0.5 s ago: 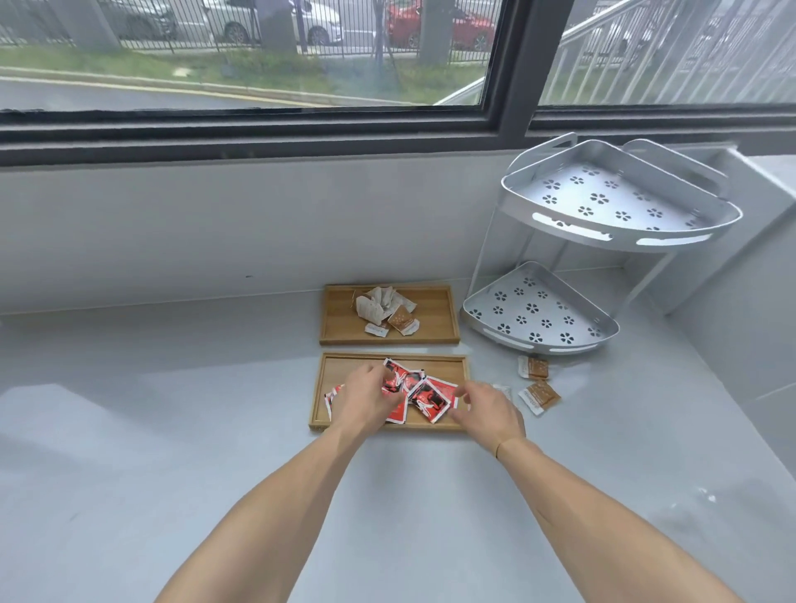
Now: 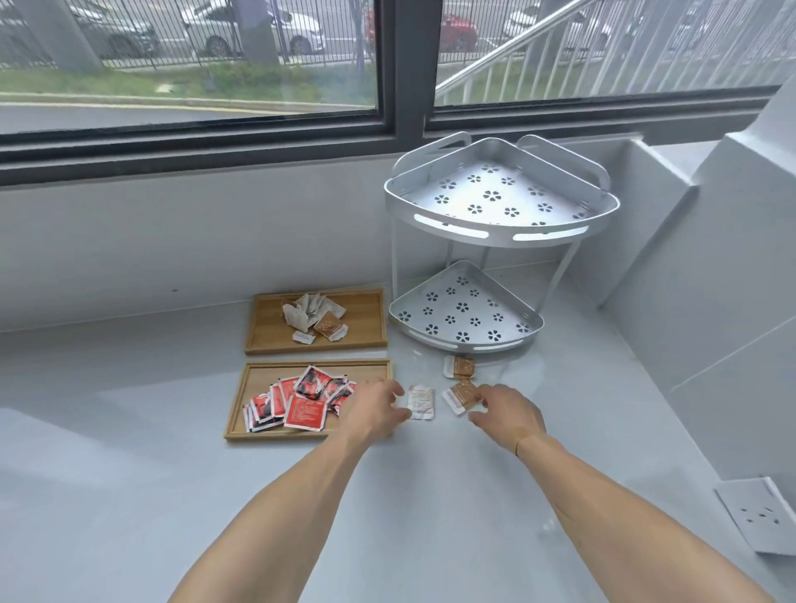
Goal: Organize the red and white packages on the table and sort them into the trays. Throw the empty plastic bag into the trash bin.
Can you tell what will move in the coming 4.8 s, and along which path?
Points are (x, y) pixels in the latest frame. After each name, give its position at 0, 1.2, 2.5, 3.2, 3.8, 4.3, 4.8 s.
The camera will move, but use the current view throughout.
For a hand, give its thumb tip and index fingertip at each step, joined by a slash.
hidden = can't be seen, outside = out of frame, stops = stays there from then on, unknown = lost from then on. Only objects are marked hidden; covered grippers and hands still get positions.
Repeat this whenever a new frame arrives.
white sachet: (422, 402) (456, 373) (288, 394) (279, 323) (274, 321) (270, 327) (270, 327)
brown and white sachet: (461, 395) (507, 390) (366, 389) (352, 326) (347, 327) (358, 328) (358, 328)
brown and white sachet: (459, 367) (466, 363) hidden (276, 341) stops
left hand: (409, 408)/(403, 390) (460, 375)/(451, 363) (273, 400)/(280, 393) (265, 328)/(275, 318) (270, 333)/(270, 313) (317, 438)/(326, 425) (488, 551)/(491, 531)
right hand: (472, 409)/(471, 394) (509, 394)/(513, 383) (375, 382)/(372, 384) (353, 316)/(355, 323) (350, 328)/(348, 330) (403, 446)/(399, 432) outside/(595, 601)

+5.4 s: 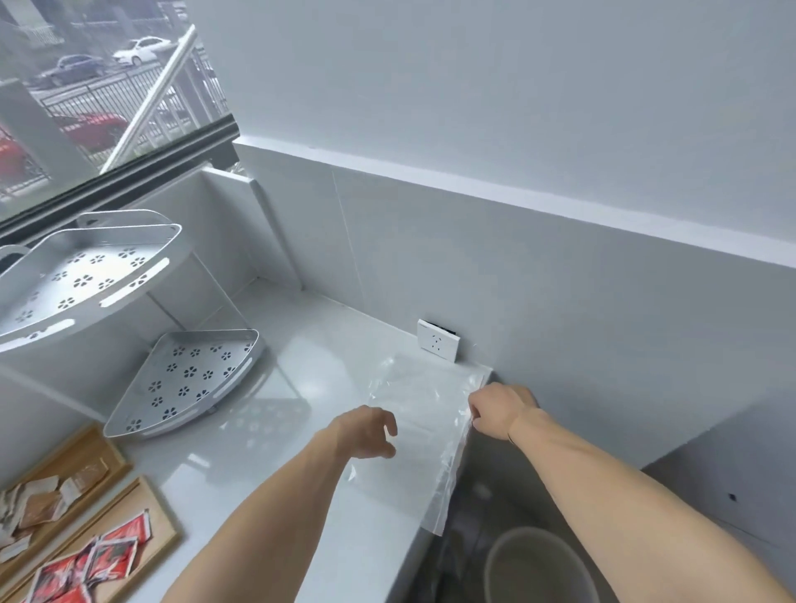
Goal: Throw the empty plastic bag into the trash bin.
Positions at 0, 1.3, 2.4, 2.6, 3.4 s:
clear plastic bag: (432, 395) (470, 410) outside outside outside
clear plastic bag: (400, 475) (436, 501) outside outside outside
left hand: (391, 448)/(394, 435) (400, 451)/(408, 450) (547, 590)/(551, 580) outside/(547, 598) (531, 595)/(525, 579)
right hand: (487, 415)/(479, 412) (529, 426)/(511, 415) outside outside outside

